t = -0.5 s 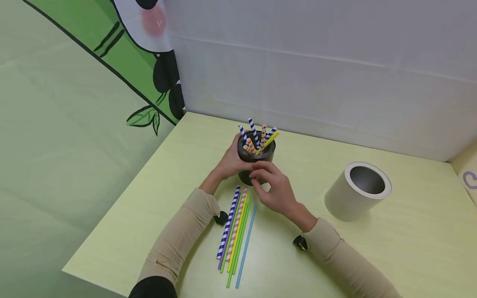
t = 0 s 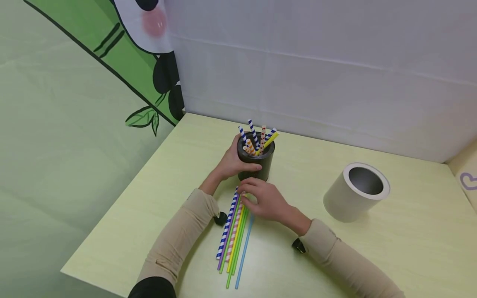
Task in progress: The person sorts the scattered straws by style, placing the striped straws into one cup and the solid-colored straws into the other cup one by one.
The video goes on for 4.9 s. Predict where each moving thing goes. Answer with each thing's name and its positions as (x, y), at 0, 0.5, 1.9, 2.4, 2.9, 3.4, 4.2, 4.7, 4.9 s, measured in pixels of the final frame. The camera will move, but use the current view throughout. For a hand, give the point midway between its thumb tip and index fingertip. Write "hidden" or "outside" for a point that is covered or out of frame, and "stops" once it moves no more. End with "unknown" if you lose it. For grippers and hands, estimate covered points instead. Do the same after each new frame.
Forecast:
pink-and-white striped straw: (236, 225) (236, 225) (237, 232) (239, 232) (237, 231) (233, 223) (268, 141) (283, 129) (283, 126)
light blue straw: (246, 246) (246, 246) (246, 246) (246, 246) (246, 246) (258, 250) (275, 264) stops
right hand: (234, 196) (230, 216) (232, 221) (233, 223) (233, 222) (236, 212) (262, 153) (267, 138) (268, 134)

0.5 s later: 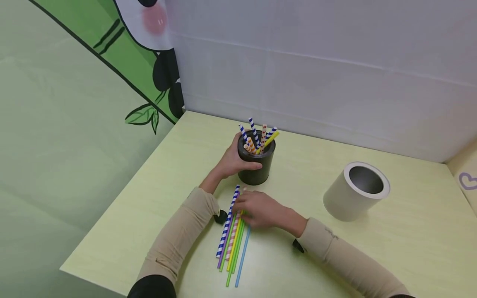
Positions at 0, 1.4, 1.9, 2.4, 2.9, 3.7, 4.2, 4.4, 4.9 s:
pink-and-white striped straw: (235, 227) (237, 230) (240, 231) (237, 230) (233, 222) (269, 139) (284, 128) (285, 125) (279, 130)
light blue straw: (245, 245) (245, 245) (245, 245) (245, 245) (259, 248) (278, 263) stops
right hand: (231, 214) (232, 220) (233, 221) (233, 220) (236, 211) (263, 152) (268, 137) (269, 133) (265, 137)

